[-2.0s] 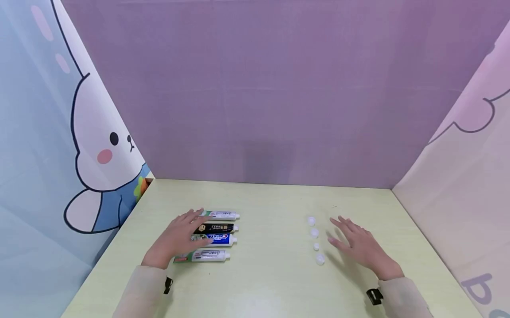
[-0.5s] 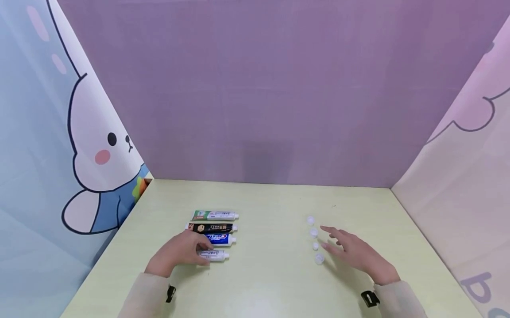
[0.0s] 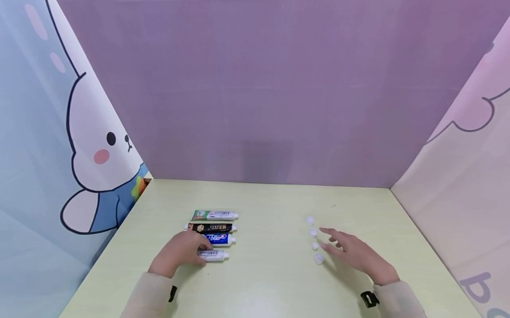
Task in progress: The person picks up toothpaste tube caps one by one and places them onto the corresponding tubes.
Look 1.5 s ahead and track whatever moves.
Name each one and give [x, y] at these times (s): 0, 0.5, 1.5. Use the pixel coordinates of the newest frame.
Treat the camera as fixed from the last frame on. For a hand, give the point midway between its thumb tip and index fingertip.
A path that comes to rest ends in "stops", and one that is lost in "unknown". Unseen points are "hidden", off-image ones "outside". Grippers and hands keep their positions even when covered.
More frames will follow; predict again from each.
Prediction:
green and white toothpaste tube: [204, 255] [203, 255] [218, 249]
left hand: [207, 259] [208, 258] [223, 250]
right hand: [320, 238] [319, 240] [319, 255]

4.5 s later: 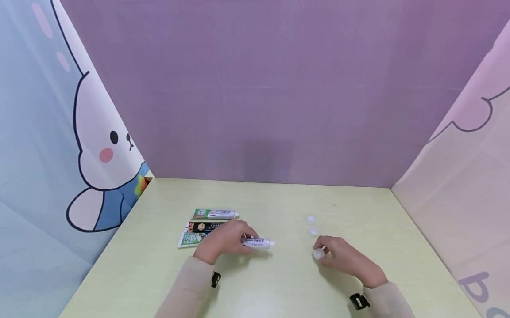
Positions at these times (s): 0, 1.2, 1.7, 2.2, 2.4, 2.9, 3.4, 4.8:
green and white toothpaste tube: [248, 242] [251, 243] [254, 243] [258, 244] [260, 244] stops
white toothpaste cap: [318, 254] [306, 248] [300, 245] [295, 246] [293, 246] [291, 247] stops
left hand: [252, 246] [256, 246] [259, 247] [263, 248] stops
right hand: [317, 257] [304, 251] [298, 247] [294, 250] [292, 250] [290, 251] [288, 251] [285, 243]

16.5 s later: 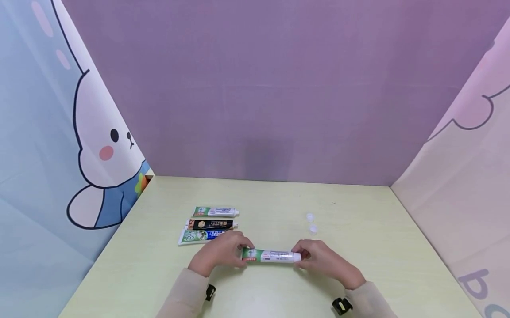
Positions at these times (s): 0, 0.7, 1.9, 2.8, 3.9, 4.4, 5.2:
left hand: [248, 259] [248, 259] [247, 252] [216, 236] [211, 240] [211, 241] [216, 235]
right hand: [292, 261] [292, 261] [294, 256] [300, 250] [305, 247] [307, 244] [312, 242]

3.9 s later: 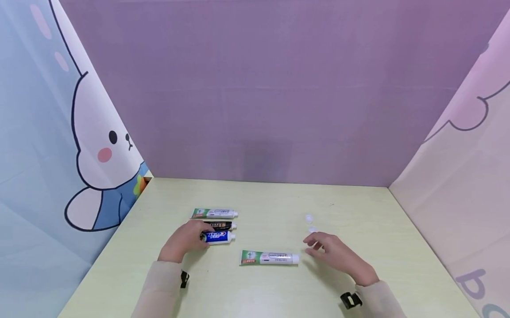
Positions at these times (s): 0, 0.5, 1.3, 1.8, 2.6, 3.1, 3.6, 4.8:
blue Crest toothpaste tube: [208, 238] [208, 238] [212, 232] [224, 234] [240, 234] [242, 234] stops
left hand: [210, 241] [210, 242] [215, 236] [225, 236] [240, 236] [243, 236] stops

